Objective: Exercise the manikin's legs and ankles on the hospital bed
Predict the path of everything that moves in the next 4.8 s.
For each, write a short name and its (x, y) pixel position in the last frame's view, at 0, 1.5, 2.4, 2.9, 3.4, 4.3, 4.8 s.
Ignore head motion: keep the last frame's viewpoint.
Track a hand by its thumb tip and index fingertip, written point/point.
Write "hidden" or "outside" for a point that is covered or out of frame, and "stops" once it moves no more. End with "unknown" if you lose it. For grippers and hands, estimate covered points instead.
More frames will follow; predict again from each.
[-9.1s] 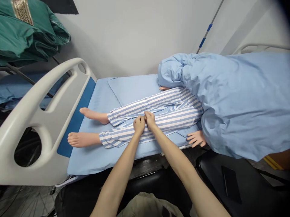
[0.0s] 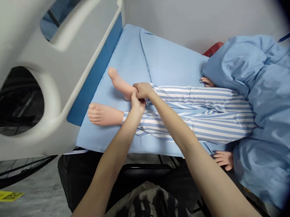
manikin's right leg in striped pajamas: (181, 95) (183, 95) (192, 96) (201, 96) (212, 96) (217, 98) hidden
left hand: (136, 89)/(139, 90) (137, 91)/(140, 90) (137, 88)/(141, 88) (169, 41)/(163, 43) (143, 110)/(143, 105) (144, 112)/(141, 107) (144, 112)/(143, 112)

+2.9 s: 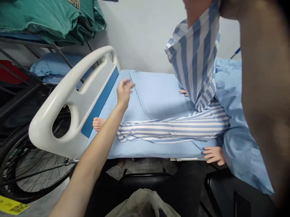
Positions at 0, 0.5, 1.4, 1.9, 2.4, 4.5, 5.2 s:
manikin's right leg in striped pajamas: (160, 102) (162, 101) (164, 102) hidden hidden (158, 105) (157, 110)
left hand: (129, 81)/(129, 81) (132, 120)/(132, 117) (133, 122)/(132, 119) (133, 122)/(134, 123) (135, 123)/(134, 123) (135, 122)/(135, 124) (133, 130)/(135, 129)

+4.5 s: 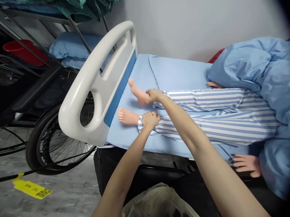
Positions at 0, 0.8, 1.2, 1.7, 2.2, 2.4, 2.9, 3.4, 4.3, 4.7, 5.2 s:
manikin's right leg in striped pajamas: (193, 99) (197, 107) stops
manikin's left leg in striped pajamas: (190, 128) (190, 128) (186, 130) (191, 133) (204, 136) (225, 135) (255, 96) (196, 136) (220, 118) (237, 106) (214, 122)
left hand: (156, 115)/(155, 117) (156, 124)/(157, 123) (135, 129)/(136, 128) (137, 129)/(139, 127) (141, 131)/(139, 125) (140, 131)/(139, 123) stops
right hand: (147, 103)/(149, 99) (142, 116)/(142, 105) (141, 130)/(140, 118) (140, 128)/(141, 121) (141, 130)/(143, 117) (147, 115)/(146, 98) outside (140, 130)/(141, 116) unknown

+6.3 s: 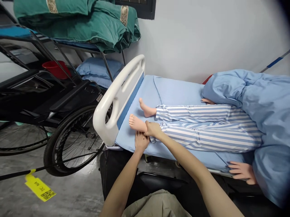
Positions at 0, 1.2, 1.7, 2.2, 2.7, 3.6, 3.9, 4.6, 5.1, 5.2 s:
manikin's left leg in striped pajamas: (188, 136) (219, 111) (193, 131) (189, 136) (188, 135) (187, 136) (187, 135) (188, 133) stops
left hand: (147, 135)/(147, 128) (147, 134)/(145, 128) (147, 135)/(146, 128) (147, 135)/(147, 129) (146, 135)/(146, 130) (142, 135)/(143, 135) (143, 135)/(143, 134) (143, 135)/(142, 134) (150, 143)/(150, 141) (156, 140)/(157, 139)
right hand: (145, 134)/(147, 125) (181, 81)/(181, 72) (147, 124)/(148, 115) (146, 133)/(148, 125) stops

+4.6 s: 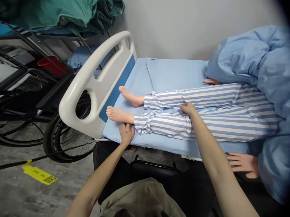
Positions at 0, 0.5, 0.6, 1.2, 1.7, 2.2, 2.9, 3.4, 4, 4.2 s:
manikin's right leg in striped pajamas: (179, 98) (179, 98) (179, 98) (178, 97) (179, 97) (178, 96) (181, 95) (193, 78) (193, 78) (184, 89)
left hand: (131, 127)/(131, 126) (135, 135)/(136, 133) (139, 132)/(141, 131) (148, 103)/(149, 93) (151, 101)/(152, 86) (149, 99)/(151, 93) (149, 103)/(150, 96) (160, 102)/(159, 94) (159, 103)/(157, 96) (152, 105)/(151, 98)

